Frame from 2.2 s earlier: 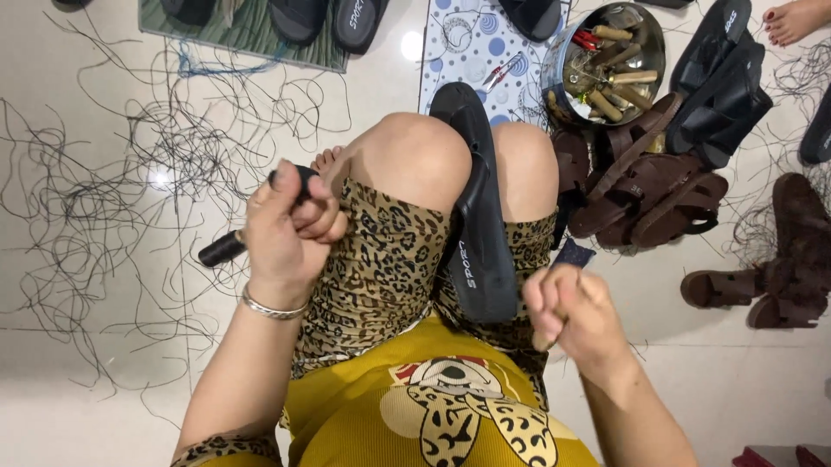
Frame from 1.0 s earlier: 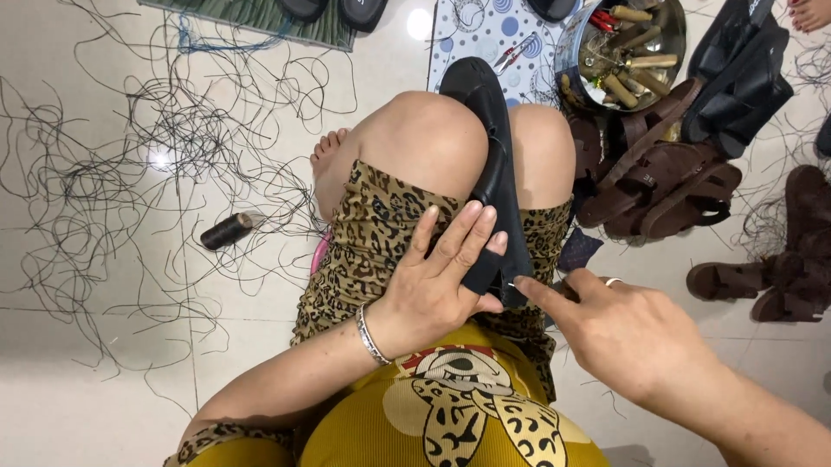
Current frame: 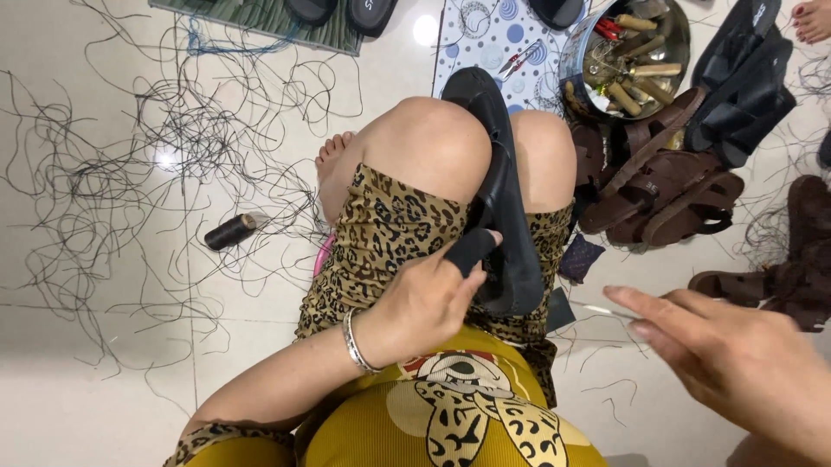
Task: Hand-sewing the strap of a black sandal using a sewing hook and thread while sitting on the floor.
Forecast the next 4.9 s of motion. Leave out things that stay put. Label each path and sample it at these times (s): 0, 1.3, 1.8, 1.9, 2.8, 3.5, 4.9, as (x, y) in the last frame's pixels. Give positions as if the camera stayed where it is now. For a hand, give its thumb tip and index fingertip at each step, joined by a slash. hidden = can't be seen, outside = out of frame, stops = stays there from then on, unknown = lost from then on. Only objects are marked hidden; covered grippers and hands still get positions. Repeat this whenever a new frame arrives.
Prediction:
wooden-handled sewing hook: (636, 317) (549, 327) (595, 333) (592, 304) (524, 290) (570, 294) (564, 334)
black sewing thread strand: hidden (366, 240) (529, 322) (533, 205) hidden hidden (543, 284)
left hand: (476, 277)/(490, 243) (314, 194)/(353, 197) (512, 329)/(506, 294) (430, 282)/(448, 272) (510, 310)/(505, 237) (482, 295)/(475, 294) (508, 290)/(490, 288)
right hand: (642, 332)/(618, 290) (553, 319)/(537, 318) (565, 335)/(554, 323) (577, 325)/(566, 274) (531, 301)/(539, 281) (594, 319)/(559, 265) (568, 283)/(550, 295)

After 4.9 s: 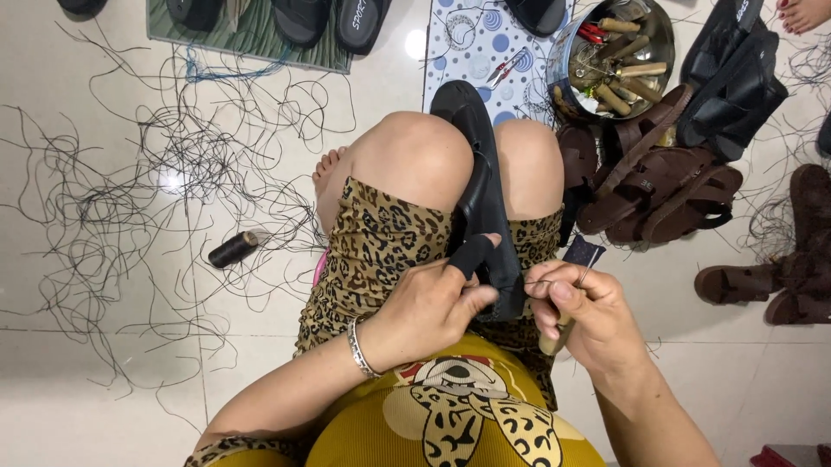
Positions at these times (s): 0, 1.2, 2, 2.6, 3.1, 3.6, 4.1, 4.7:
black slide sandal: (483, 198) (473, 198) (475, 217) (474, 224) (471, 222) (461, 218) (458, 216) (461, 225)
wooden-handled sewing hook: (557, 333) (703, 298) (496, 310) (487, 310) (489, 313) (492, 309) (486, 305) (553, 317)
black sewing thread strand: (530, 283) hidden (409, 293) (421, 300) (418, 297) (413, 319) (428, 299) hidden
left hand: (493, 289)/(477, 290) (330, 294)/(328, 287) (451, 331)/(418, 326) (460, 342)/(422, 329) (461, 342)/(424, 327) (397, 349)/(396, 344) (418, 308)/(422, 282) (417, 311)/(389, 243)
right hand: (557, 281)/(541, 295) (754, 287)/(778, 237) (507, 327)/(482, 303) (498, 329)/(481, 315) (484, 319)/(492, 300) (480, 323)/(479, 282) (476, 320)/(475, 281) (551, 329)/(530, 288)

